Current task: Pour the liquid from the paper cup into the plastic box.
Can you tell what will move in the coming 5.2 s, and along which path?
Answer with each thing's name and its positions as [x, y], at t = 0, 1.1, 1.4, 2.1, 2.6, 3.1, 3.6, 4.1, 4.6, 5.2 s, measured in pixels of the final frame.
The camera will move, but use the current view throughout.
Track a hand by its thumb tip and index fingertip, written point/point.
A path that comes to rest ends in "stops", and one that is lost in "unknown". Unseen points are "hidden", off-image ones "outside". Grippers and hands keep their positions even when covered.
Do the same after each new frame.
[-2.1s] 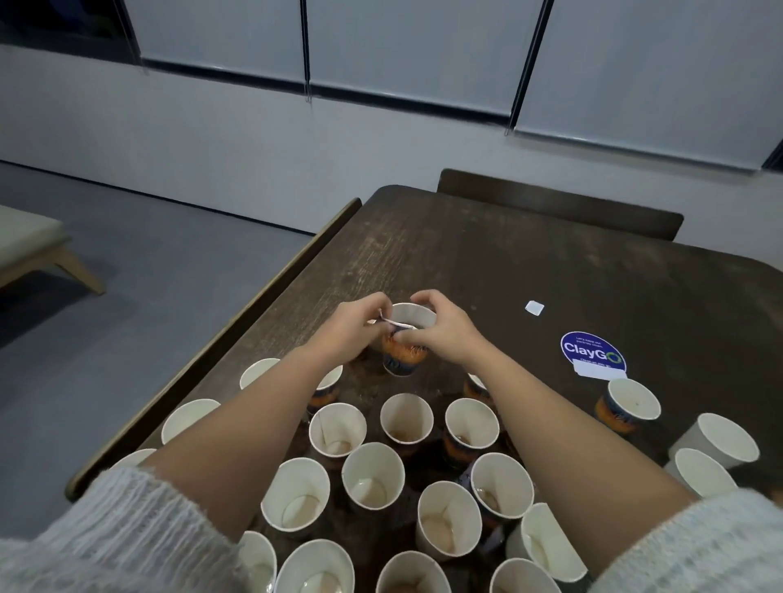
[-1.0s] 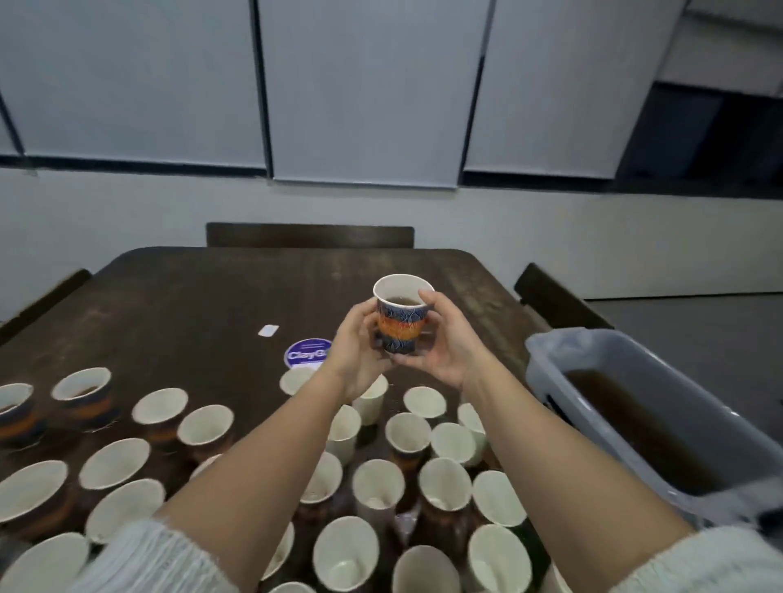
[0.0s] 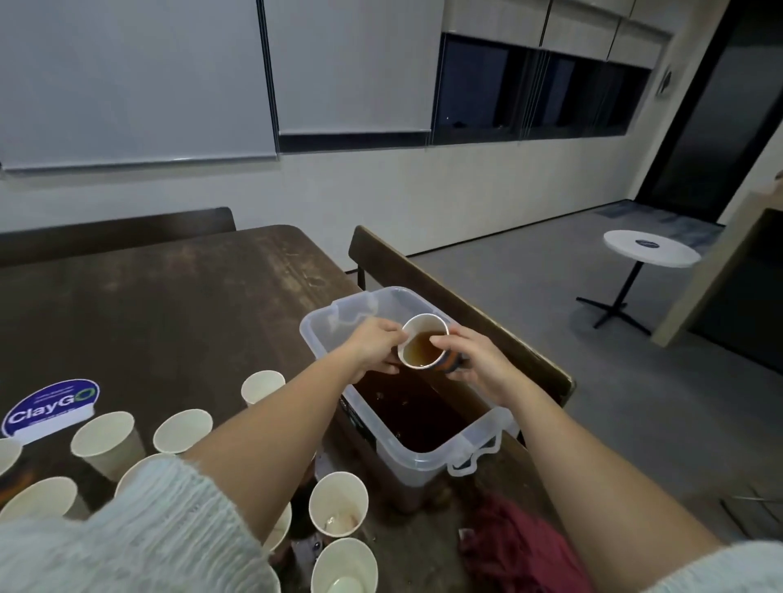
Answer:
blue and orange paper cup: [425, 342] [424, 344] [420, 344] [416, 339] [411, 336] [366, 323] outside outside outside outside
left hand: [403, 333]/[411, 336] [401, 331]/[413, 335] [396, 331]/[409, 333] [391, 331]/[402, 329] [387, 343]/[396, 331] [348, 319]/[354, 312] outside outside outside outside
right hand: [428, 340]/[425, 333] [417, 348]/[433, 309] [411, 349]/[431, 304] [406, 353]/[425, 297] [400, 359]/[414, 297] [365, 319]/[385, 290] outside outside outside outside

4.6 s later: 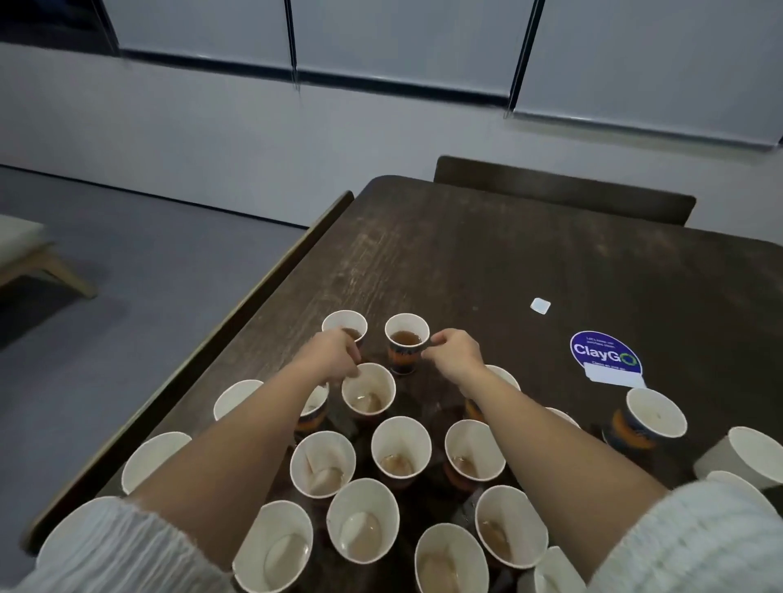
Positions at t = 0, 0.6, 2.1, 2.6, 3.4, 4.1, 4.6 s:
blue and orange paper cup: [345, 329] [345, 336] [448, 268] outside outside outside outside
blue and orange paper cup: [406, 341] [406, 337] [518, 278] outside outside outside outside
left hand: [358, 369]/[358, 364] [344, 370]/[349, 332] [471, 302]/[467, 251] outside outside outside outside
right hand: [426, 352]/[426, 345] [387, 364]/[412, 335] [487, 292]/[520, 251] outside outside outside outside

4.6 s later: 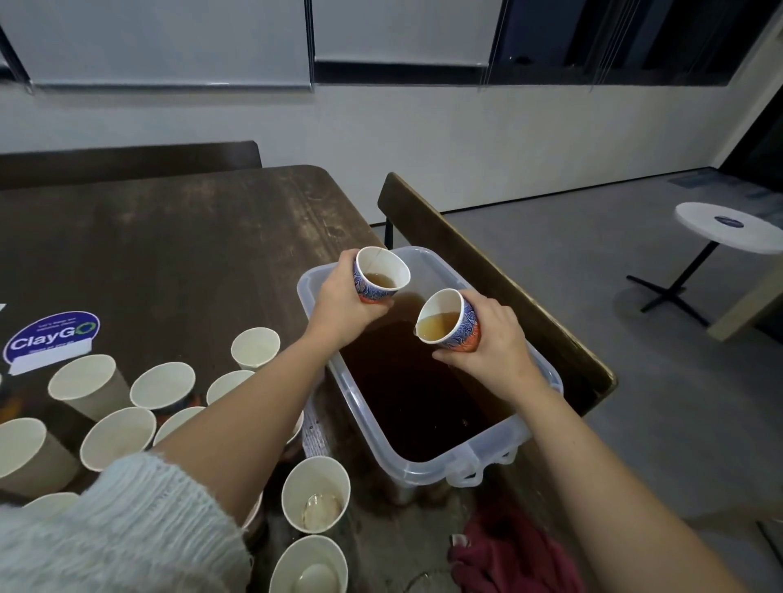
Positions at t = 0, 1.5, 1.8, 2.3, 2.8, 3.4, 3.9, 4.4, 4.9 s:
blue and orange paper cup: [379, 275] [381, 276] [382, 277] [382, 276] [381, 277] [396, 297] [398, 302] [401, 304] [402, 309]
blue and orange paper cup: [449, 322] [448, 324] [448, 324] [449, 326] [449, 329] [499, 288] stops
left hand: [397, 298]/[368, 252] [397, 301]/[371, 253] [397, 300]/[371, 253] [396, 301]/[369, 254] [397, 301]/[370, 253] [397, 317]/[391, 271] [399, 320]/[396, 274] [401, 330]/[399, 276] [399, 331]/[402, 278]
right hand: [429, 351]/[454, 290] [433, 348]/[454, 287] [435, 348]/[454, 286] [444, 353]/[452, 293] [455, 352]/[445, 298] [486, 319]/[530, 272] stops

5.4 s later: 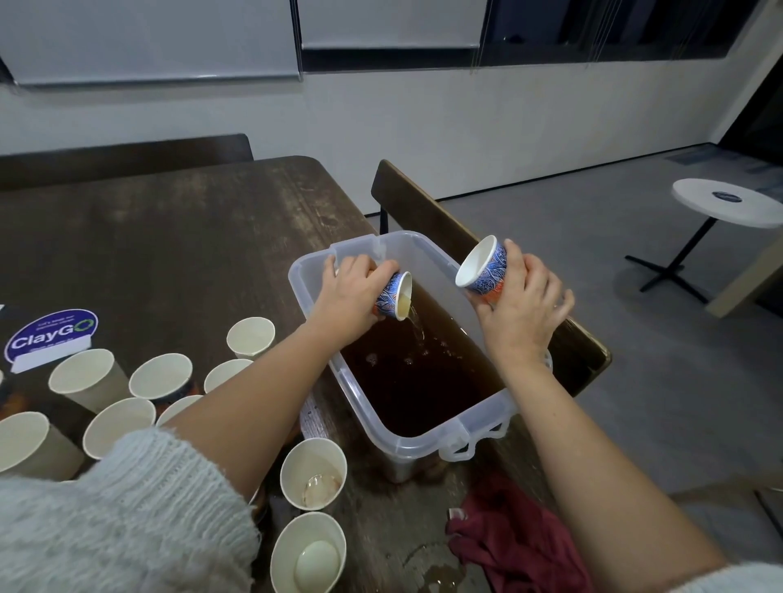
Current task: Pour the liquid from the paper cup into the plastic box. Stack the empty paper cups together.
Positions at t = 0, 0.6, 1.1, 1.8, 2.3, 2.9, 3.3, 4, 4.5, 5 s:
blue and orange paper cup: [391, 296] [390, 294] [396, 293] [198, 388] outside outside outside outside hidden hidden
blue and orange paper cup: [483, 269] [479, 271] [474, 271] [374, 310] [297, 527] [311, 552] [312, 554] outside outside outside
white paper cup: [308, 553] [308, 553] [308, 553] [308, 553] [308, 553] [318, 574] [319, 574] outside outside hidden
left hand: [387, 310]/[395, 263] [368, 314]/[394, 272] [382, 312]/[391, 260] [264, 403]/[158, 329] outside/[68, 552] outside outside outside outside outside
right hand: [469, 300]/[514, 247] [469, 304]/[508, 246] [464, 304]/[504, 249] [326, 319]/[405, 255] [253, 567]/[325, 471] outside/[350, 511] outside/[349, 515] outside/[255, 577] outside outside

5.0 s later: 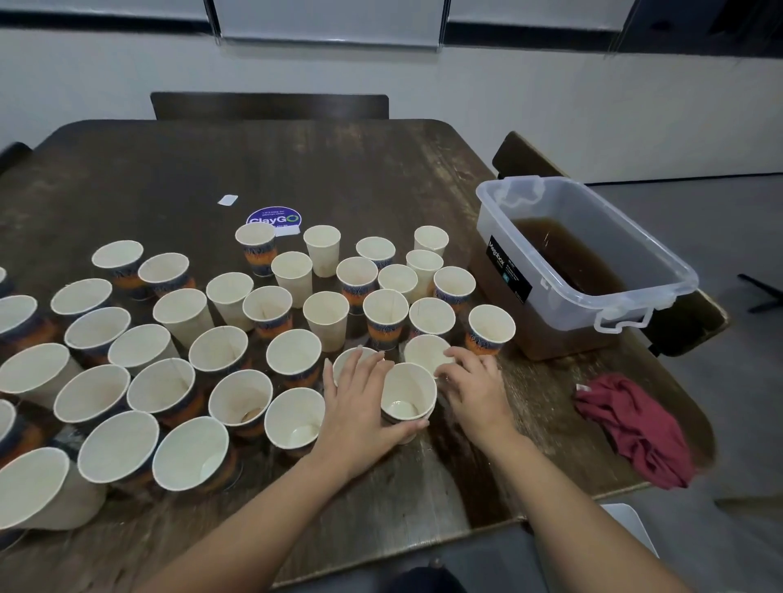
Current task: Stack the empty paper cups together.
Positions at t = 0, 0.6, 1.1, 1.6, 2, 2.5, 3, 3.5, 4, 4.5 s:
white paper cup: [405, 429] [407, 426] [400, 428] [403, 428] [399, 427] [393, 415] [390, 409] [386, 407] [398, 387] [405, 384]
white paper cup: [427, 355] [434, 322] [401, 386] [395, 388] [395, 388] [395, 388] hidden hidden hidden hidden
blue and orange paper cup: [352, 366] [352, 366] [352, 366] [352, 366] [352, 366] [417, 319] [389, 356] [383, 362] [400, 331] [416, 332]
blue and orange paper cup: [432, 319] [432, 319] [432, 319] [432, 319] [432, 319] [432, 319] [432, 319] [432, 319] [433, 322] [425, 283]
left hand: [427, 415]/[392, 363] [430, 416]/[394, 365] [417, 411]/[384, 336] [419, 415]/[389, 365] [410, 418]/[380, 368] [410, 407]/[376, 359] [411, 396]/[356, 326] [398, 394]/[363, 344] [417, 370]/[375, 316] [434, 358]/[400, 307]
right hand: [440, 385]/[440, 376] [465, 314]/[457, 311] [413, 402]/[404, 398] [438, 330]/[421, 351] [390, 320]/[373, 367] [446, 298]/[442, 323] [416, 329]/[414, 346] [397, 359]/[390, 343] [441, 346]/[426, 335] [444, 285]/[438, 285]

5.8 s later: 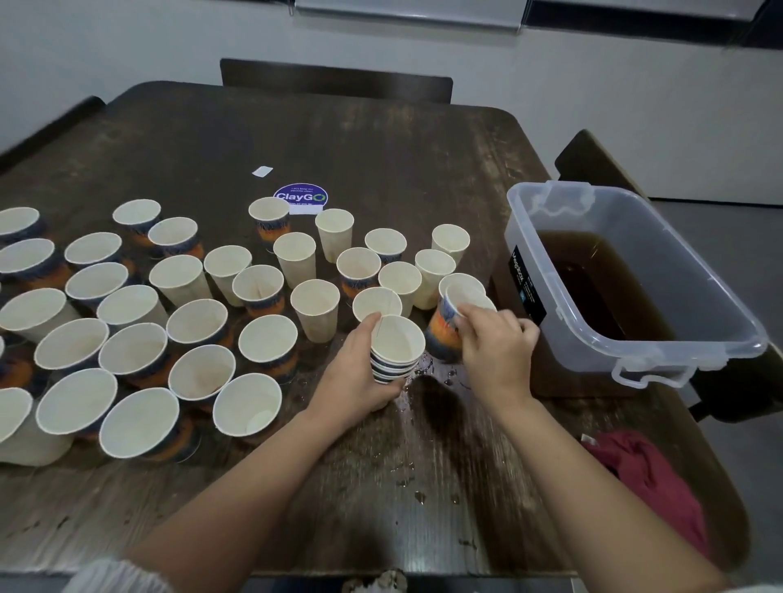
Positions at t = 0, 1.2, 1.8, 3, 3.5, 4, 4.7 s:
white paper cup: [387, 389] [382, 395] [463, 428] outside outside outside hidden
blue and orange paper cup: [398, 342] hidden [493, 349] hidden hidden hidden hidden
blue and orange paper cup: [458, 324] [395, 339] [494, 344] outside outside outside hidden
left hand: [405, 380]/[376, 311] [396, 383]/[378, 309] [489, 399]/[478, 324] outside outside outside [481, 382]/[488, 366]
right hand: [464, 320]/[460, 316] [380, 362]/[389, 363] [475, 371]/[498, 340] outside outside outside [515, 418]/[513, 402]

